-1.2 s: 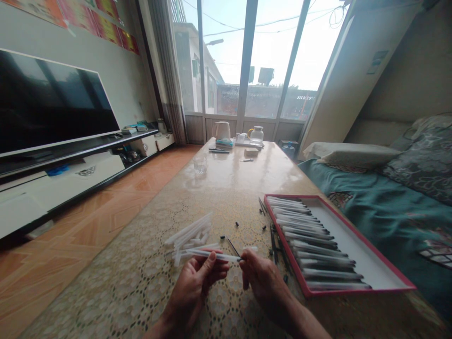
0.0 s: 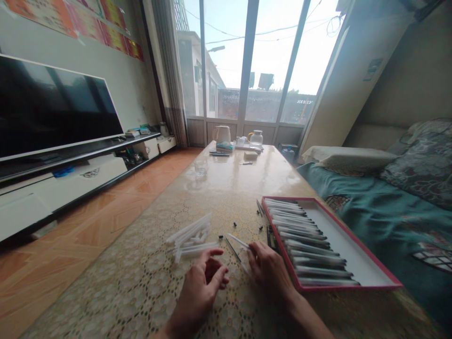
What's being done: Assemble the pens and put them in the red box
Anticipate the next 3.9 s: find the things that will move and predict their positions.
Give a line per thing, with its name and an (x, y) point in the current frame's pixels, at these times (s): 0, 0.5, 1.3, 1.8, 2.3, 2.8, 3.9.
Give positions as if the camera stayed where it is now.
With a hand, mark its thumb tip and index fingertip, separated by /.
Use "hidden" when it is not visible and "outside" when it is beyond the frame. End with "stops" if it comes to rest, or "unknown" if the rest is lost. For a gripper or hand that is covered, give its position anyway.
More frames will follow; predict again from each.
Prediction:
translucent pen barrel: (242, 243) (259, 231) (234, 252) (233, 254) (230, 257) (236, 264) (320, 265)
translucent pen cap: (247, 247) (249, 248) (211, 245) (213, 248) (215, 254) (222, 262) hidden
left hand: (229, 267)/(227, 255) (247, 251)/(252, 249) (212, 243)/(207, 244) (218, 246)/(213, 250) (219, 250)/(218, 266) (226, 261)/(224, 275) (219, 246)/(220, 250)
right hand: (251, 251)/(248, 257) (263, 239)/(260, 245) (249, 265)/(242, 263) (247, 265)/(241, 265) (241, 262)/(241, 266) (244, 264)/(244, 277) (328, 267)/(321, 264)

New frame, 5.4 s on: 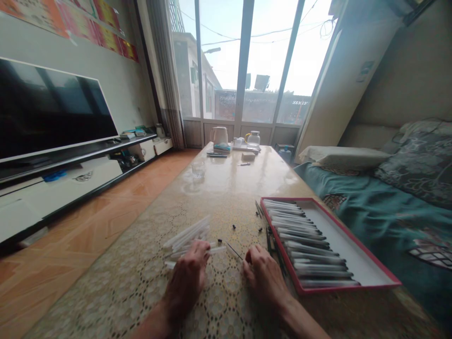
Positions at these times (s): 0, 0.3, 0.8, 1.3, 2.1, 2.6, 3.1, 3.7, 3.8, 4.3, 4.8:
translucent pen barrel: (210, 251) (211, 255) (209, 251) (204, 245) (227, 263) (207, 248) (212, 253) (214, 253) stops
thin black ink refill: (237, 254) (247, 245) (249, 247) (243, 263) hidden hidden hidden hidden hidden hidden hidden
small black pen tip: (260, 230) (260, 230) (260, 230) (260, 230) (260, 230) (260, 230) (253, 243) (242, 264) (242, 263) stops
left hand: (207, 255)/(214, 253) (217, 255)/(217, 258) (214, 246)/(206, 232) (202, 242)/(202, 241) (226, 259)/(225, 258) (205, 248)/(206, 246) (213, 251)/(210, 251) (216, 251)/(212, 249) stops
right hand: (248, 260)/(247, 265) (256, 258)/(258, 267) (257, 261)/(250, 259) (254, 274)/(250, 279) (255, 274)/(249, 266) (264, 247)/(259, 243) (263, 228)/(257, 231) (242, 263)/(245, 268) (241, 265)/(243, 269) (239, 263)/(240, 265) (244, 262)/(242, 271)

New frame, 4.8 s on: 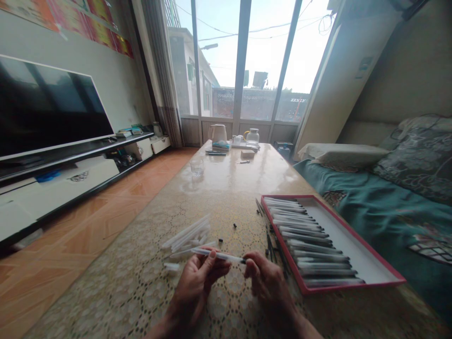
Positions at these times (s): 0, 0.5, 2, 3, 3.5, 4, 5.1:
translucent pen barrel: (218, 255) (217, 256) (219, 257) (225, 265) (235, 253) (237, 252) (234, 265)
translucent pen cap: (172, 266) (172, 266) (172, 266) (172, 266) hidden hidden (216, 260)
left hand: (218, 251)/(216, 251) (220, 253)/(217, 254) (223, 255)/(219, 255) (235, 268)/(235, 266) (197, 269)/(206, 268) unknown
right hand: (246, 263)/(244, 272) (246, 263)/(245, 271) (247, 261)/(246, 274) (240, 273)/(234, 270) (250, 266)/(244, 269) (252, 266)/(247, 268) (252, 275)/(252, 281)

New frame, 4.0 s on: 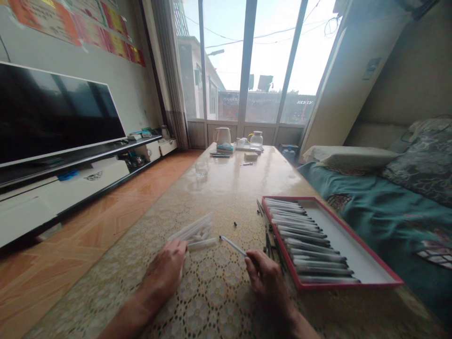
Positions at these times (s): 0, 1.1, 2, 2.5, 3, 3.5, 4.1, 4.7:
translucent pen barrel: (235, 247) (232, 258) (235, 263) (318, 236) (310, 237) hidden hidden hidden
translucent pen barrel: (201, 245) (201, 245) (201, 245) (201, 245) (201, 245) (201, 245) (200, 242) (210, 249)
right hand: (249, 259)/(244, 261) (249, 268)/(249, 274) (247, 269)/(249, 280) (315, 235)/(309, 230) (316, 237)/(309, 231) (275, 244)/(270, 241) (274, 262)/(269, 260) (282, 262)/(271, 264)

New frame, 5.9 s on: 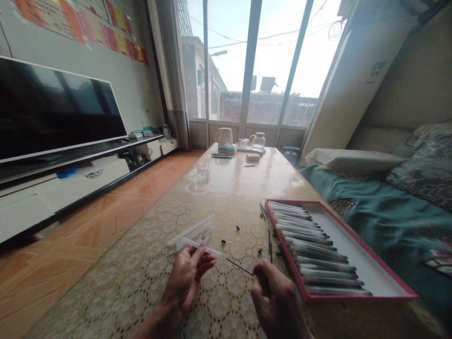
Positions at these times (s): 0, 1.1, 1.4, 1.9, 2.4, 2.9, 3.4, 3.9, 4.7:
translucent pen barrel: (202, 248) (210, 253) (212, 254) (222, 257) stops
small black pen tip: (260, 251) (258, 252) (255, 256) (250, 264) (249, 264) (247, 262) (249, 263) (250, 265) hidden
left hand: (208, 246)/(205, 246) (216, 255)/(215, 252) (219, 255)/(217, 251) (225, 259)/(223, 257) (227, 259)/(224, 257) (227, 259)/(224, 257) (228, 259)/(226, 259) stops
right hand: (258, 280)/(257, 288) (268, 262)/(258, 262) (257, 257)/(256, 263) (250, 266)/(252, 271) (249, 264)/(251, 271) (246, 267)/(248, 266) (250, 264)/(249, 275) (250, 266)/(249, 279) (250, 265)/(249, 279)

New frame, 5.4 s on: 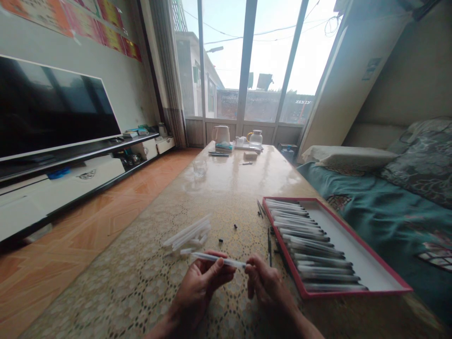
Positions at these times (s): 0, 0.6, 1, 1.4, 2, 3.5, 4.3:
translucent pen barrel: (220, 260) (220, 261) (228, 263) (232, 261) (241, 252) (235, 273) (290, 213)
translucent pen cap: (186, 251) (186, 251) (186, 251) (186, 251) hidden (221, 270) hidden
left hand: (226, 260)/(225, 259) (226, 262)/(226, 260) (227, 262)/(229, 260) (226, 262)/(225, 249) (186, 255)/(191, 254) (228, 267)/(226, 274) (214, 248)/(213, 246)
right hand: (247, 265)/(247, 277) (247, 266)/(251, 285) (257, 258)/(250, 266) (249, 268)/(244, 272) (257, 264)/(251, 264) (246, 275)/(248, 285) (295, 220)/(288, 213)

